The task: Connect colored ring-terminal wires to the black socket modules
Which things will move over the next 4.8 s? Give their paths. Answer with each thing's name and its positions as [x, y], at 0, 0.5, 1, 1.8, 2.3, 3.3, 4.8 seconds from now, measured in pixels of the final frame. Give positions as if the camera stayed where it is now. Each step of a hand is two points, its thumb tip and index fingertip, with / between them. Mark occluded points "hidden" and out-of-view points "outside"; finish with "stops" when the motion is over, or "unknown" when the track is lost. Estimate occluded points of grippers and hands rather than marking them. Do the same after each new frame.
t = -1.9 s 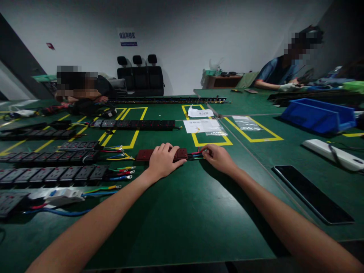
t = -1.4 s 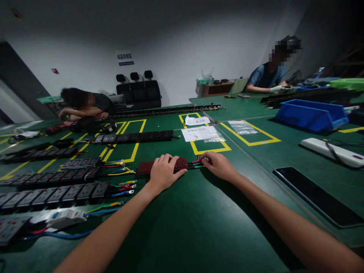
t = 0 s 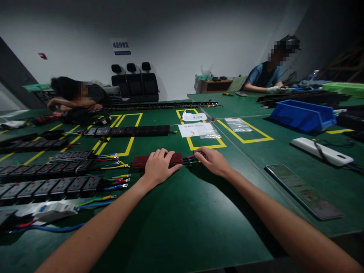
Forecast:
right hand: [196, 154]/[196, 156] [193, 162]/[198, 161] [192, 160]/[197, 159] [193, 156]/[196, 155] [193, 157]/[197, 159] [195, 157]/[196, 158] [196, 159]/[196, 158]

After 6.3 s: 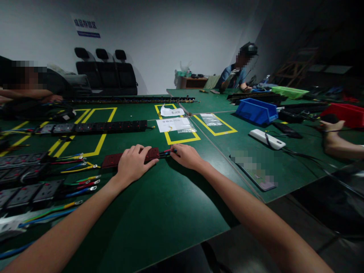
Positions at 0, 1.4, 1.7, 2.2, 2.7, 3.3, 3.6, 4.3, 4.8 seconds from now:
right hand: [172, 153]/[172, 153] [176, 151]/[173, 152] [181, 148]/[180, 148] [184, 146]/[183, 150] [184, 144]/[181, 149] [183, 147]/[182, 152] stops

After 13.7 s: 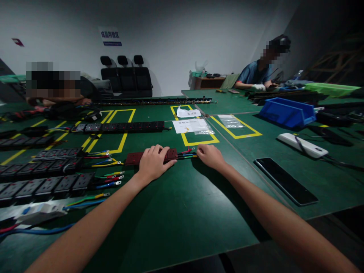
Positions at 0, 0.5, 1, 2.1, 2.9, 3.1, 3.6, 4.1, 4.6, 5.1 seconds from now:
right hand: [199, 151]/[198, 155] [199, 151]/[198, 155] [198, 151]/[198, 155] [198, 149]/[195, 149] [198, 149]/[192, 146] [197, 151]/[192, 148] [197, 154]/[191, 150] stops

